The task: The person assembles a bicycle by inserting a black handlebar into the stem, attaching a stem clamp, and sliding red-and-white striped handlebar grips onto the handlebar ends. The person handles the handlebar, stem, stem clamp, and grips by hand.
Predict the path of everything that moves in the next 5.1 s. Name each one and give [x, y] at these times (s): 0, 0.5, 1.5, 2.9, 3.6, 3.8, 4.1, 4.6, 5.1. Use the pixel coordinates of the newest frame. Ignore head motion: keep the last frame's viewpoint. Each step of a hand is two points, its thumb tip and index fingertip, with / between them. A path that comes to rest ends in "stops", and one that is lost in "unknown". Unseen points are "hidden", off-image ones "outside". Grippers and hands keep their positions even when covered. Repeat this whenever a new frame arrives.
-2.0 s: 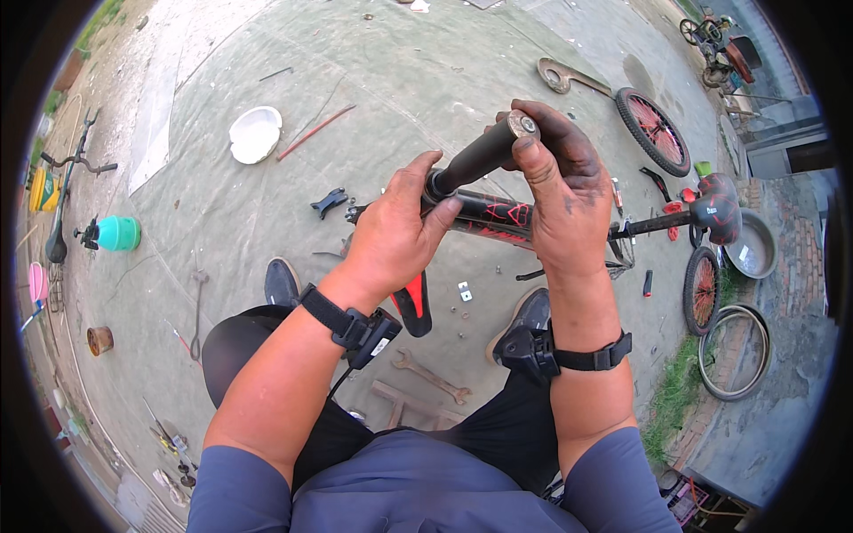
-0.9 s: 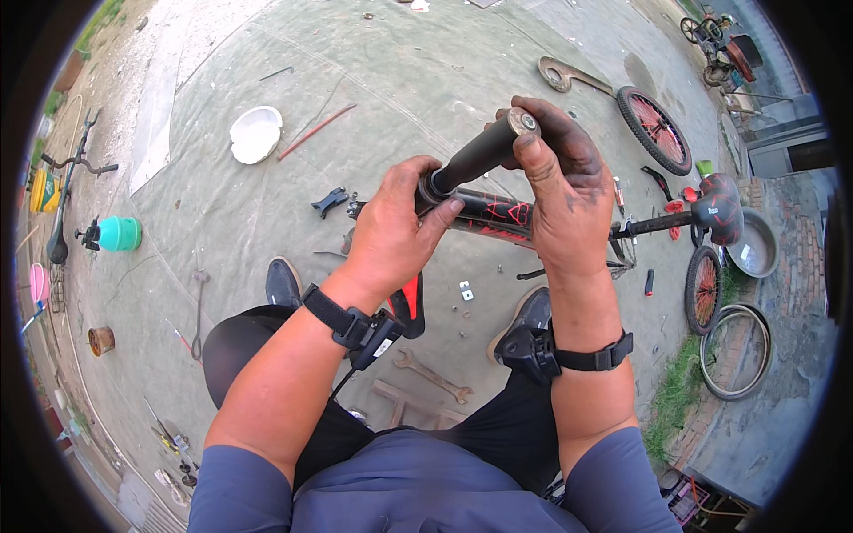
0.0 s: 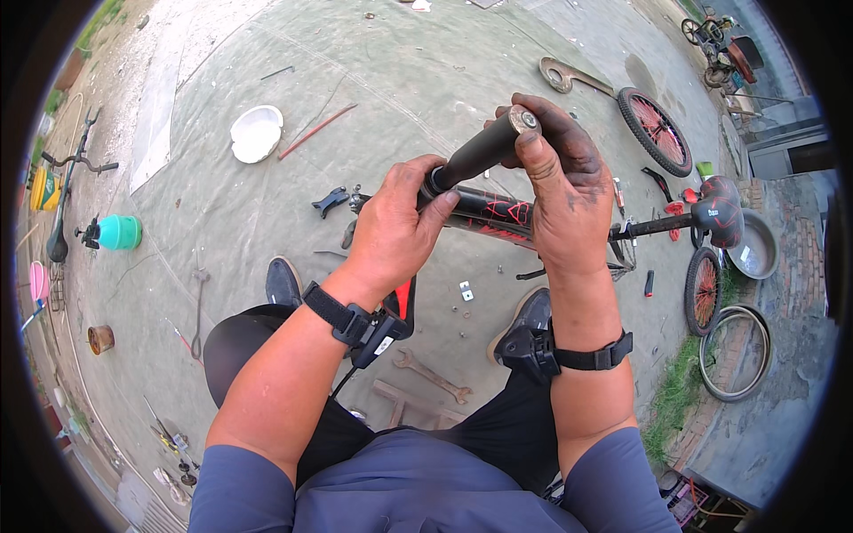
black and red bicycle frame with fork: [514, 219] [516, 219] [505, 218] [503, 218] [502, 218] [522, 220] [514, 216] [579, 228] [562, 225]
left hand: [452, 197]/[439, 162] [458, 211]/[434, 160] [459, 206]/[435, 162] [458, 205]/[432, 161] [456, 205]/[432, 162] [456, 205]/[431, 165] [455, 202]/[431, 163] [454, 200]/[430, 160] [450, 207]/[421, 147]
right hand: [515, 136]/[515, 103] [525, 139]/[517, 104] [493, 155]/[495, 117] [476, 168]/[486, 119] [476, 175]/[491, 124] [505, 178]/[520, 128] [497, 190]/[510, 141] [480, 206]/[492, 159] [467, 213]/[479, 175]

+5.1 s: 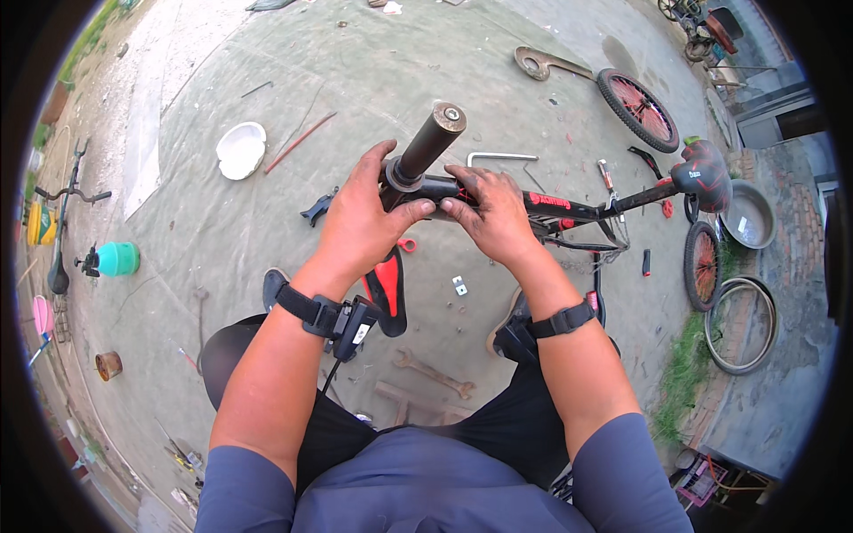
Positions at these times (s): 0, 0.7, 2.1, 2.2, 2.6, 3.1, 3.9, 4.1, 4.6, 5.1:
black and red bicycle frame with fork: [540, 209] [536, 208] [537, 203] [537, 203] [537, 203] [546, 204] [561, 221] [563, 227] [566, 233] [526, 232]
left hand: [424, 203]/[391, 147] [298, 193]/[273, 161] [360, 236]/[346, 220] [364, 234]/[347, 221] [373, 235]/[351, 230] [389, 242]/[370, 242] [398, 287]/[391, 276] [354, 269]/[355, 262] [245, 204]/[240, 199] [273, 201]/[267, 188]
right hand: [445, 207]/[453, 168] [450, 196]/[460, 154] [450, 202]/[457, 164] [449, 201]/[456, 166] [451, 200]/[458, 168] [463, 202]/[471, 173] [485, 233]/[490, 202] [490, 239]/[496, 210] [491, 249]/[494, 212] [494, 255]/[495, 216]

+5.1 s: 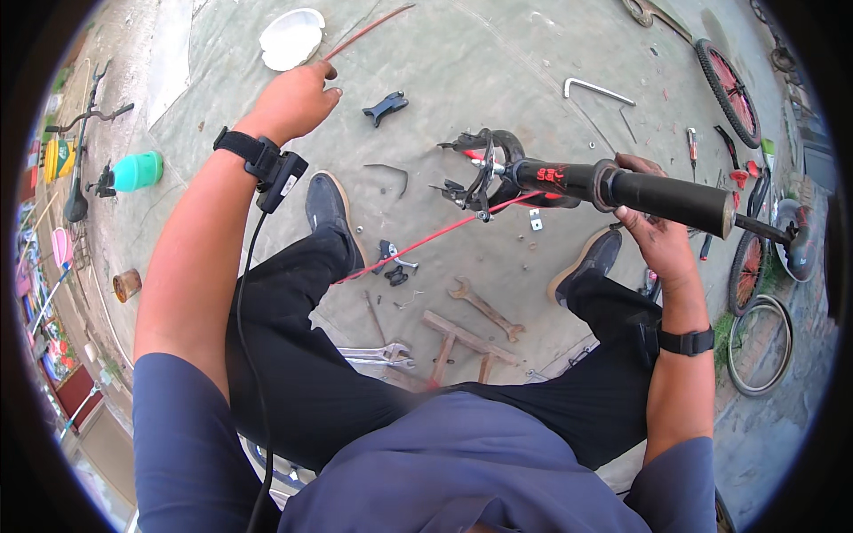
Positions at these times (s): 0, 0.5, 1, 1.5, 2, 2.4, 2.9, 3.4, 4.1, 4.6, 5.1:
black and red bicycle frame with fork: [653, 193] [610, 187] [603, 169] [598, 167] [674, 192] [680, 211] [668, 207] [658, 198] [623, 163] [597, 140] [576, 128]
black stem clamp: [385, 108] [385, 108] [388, 112] [387, 143] [344, 52] [317, 142] [441, 252] stops
left hand: [333, 92]/[324, 78] [368, 120]/[367, 99] [377, 130]/[373, 109] [388, 151]/[377, 149] [337, 50]/[339, 59] [287, 162]/[300, 141] [534, 237]/[526, 195] [533, 133]/[528, 96] [502, 75]/[487, 41] [482, 59]/[465, 27] [453, 50]/[431, 27]
right hand: [613, 207]/[621, 162] [622, 214]/[628, 165] [610, 229]/[625, 172] [591, 231]/[610, 163] [583, 211]/[593, 145] [575, 194]/[595, 142] [557, 187]/[584, 127] [552, 168]/[588, 98] [661, 351]/[664, 345] [631, 287]/[642, 278] [627, 266]/[634, 259]

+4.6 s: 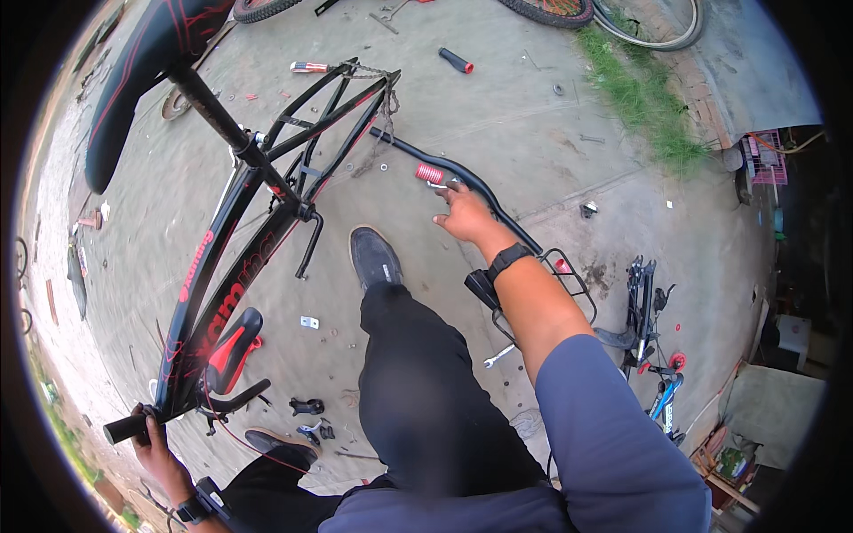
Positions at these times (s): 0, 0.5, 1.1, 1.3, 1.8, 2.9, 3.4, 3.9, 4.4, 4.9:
black and red bicycle frame with fork: [237, 253] [241, 250] [235, 243] [227, 246] [223, 248] [224, 259] [237, 276] [191, 357] [223, 390] [208, 431]
long red-and-white striped grip: [428, 173] [425, 176] [450, 202] [541, 221] [564, 261] [564, 254] [560, 158] [59, 324] [75, 336] [107, 425]
short red-and-white striped grip: [561, 265] [561, 265] [561, 265] hidden hidden [556, 272] [540, 179] [76, 397] [94, 396] [130, 444]
left hand: [144, 418]/[136, 403] [143, 428]/[139, 414] [142, 423]/[134, 402] [143, 439]/[129, 405] [138, 426]/[126, 399] [132, 417]/[125, 404] [160, 417]/[149, 403] [203, 427]/[182, 419] [286, 464]/[268, 452] [139, 475]/[130, 448]
right hand: [435, 219]/[439, 192] [421, 205]/[425, 185] [444, 222]/[446, 210] [536, 228]/[542, 221] [556, 266]/[562, 264] [558, 263]/[561, 255] [543, 173]/[549, 144] [72, 393]/[45, 333] [86, 392]/[69, 339] [126, 455]/[103, 421]

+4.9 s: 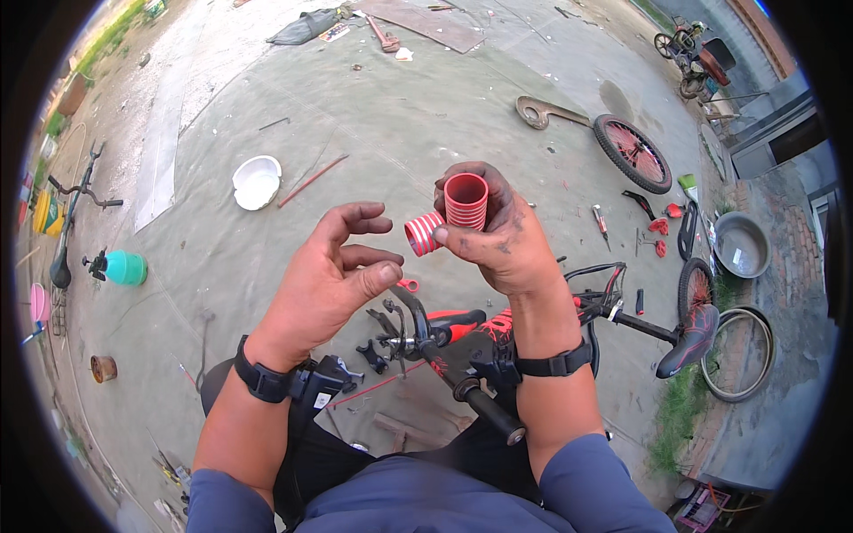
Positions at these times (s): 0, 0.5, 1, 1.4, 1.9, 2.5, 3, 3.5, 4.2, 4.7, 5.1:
long red-and-white striped grip: [465, 203] [447, 208] [427, 240] [429, 242] [431, 242] [420, 250] stops
short red-and-white striped grip: [425, 233] [360, 233] [371, 236] [373, 241] [379, 243] [383, 249] [387, 251] [384, 246] [378, 240] stops
left hand: [395, 257]/[379, 216] [361, 249]/[355, 211] [376, 262]/[365, 214] [383, 268]/[369, 219] [392, 273]/[372, 215] [399, 285]/[371, 213] [406, 280]/[390, 228] [396, 277]/[377, 221] [391, 261]/[368, 217] [383, 253]/[363, 220] [383, 255]/[364, 224]
right hand: [436, 237]/[442, 182] [421, 238]/[430, 179] [399, 273]/[402, 219] [397, 275]/[398, 225] [403, 272]/[403, 227] [405, 280]/[402, 231] [408, 283]/[401, 231] [401, 274]/[400, 226] [400, 261]/[397, 220] [394, 267]/[393, 220] [402, 271]/[386, 222]

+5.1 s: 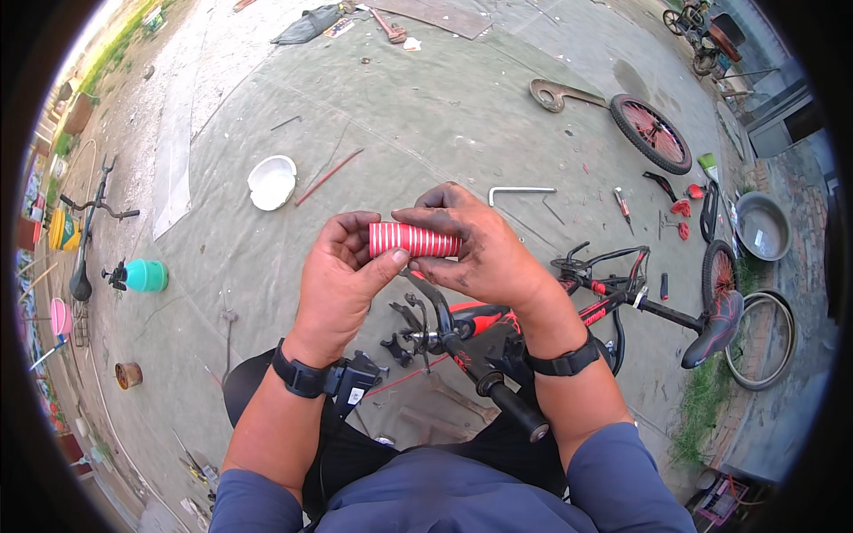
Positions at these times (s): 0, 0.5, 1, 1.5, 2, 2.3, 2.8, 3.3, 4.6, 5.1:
long red-and-white striped grip: [432, 243] [415, 224] [421, 223] [433, 220] [439, 235] [439, 239] [437, 241] [413, 219] [414, 222] [408, 235]
short red-and-white striped grip: [386, 240] [364, 231] [372, 238] [401, 251] [387, 240] [388, 240] [388, 240] [360, 225] [363, 220] [358, 218]
left hand: [399, 251]/[378, 220] [378, 241]/[359, 206] [381, 251]/[373, 215] [402, 254]/[406, 234] [406, 259]/[386, 214] [407, 264]/[382, 212] [405, 259]/[382, 212] [371, 234]/[353, 201] [383, 237]/[356, 191] [383, 237]/[355, 182]
right hand: [420, 266]/[400, 217] [438, 267]/[428, 202] [437, 254]/[427, 194] [424, 263]/[412, 212] [432, 268]/[422, 217] [433, 271]/[419, 219] [433, 271]/[417, 219] [436, 253]/[432, 194] [431, 255]/[427, 219] [422, 268]/[416, 237]

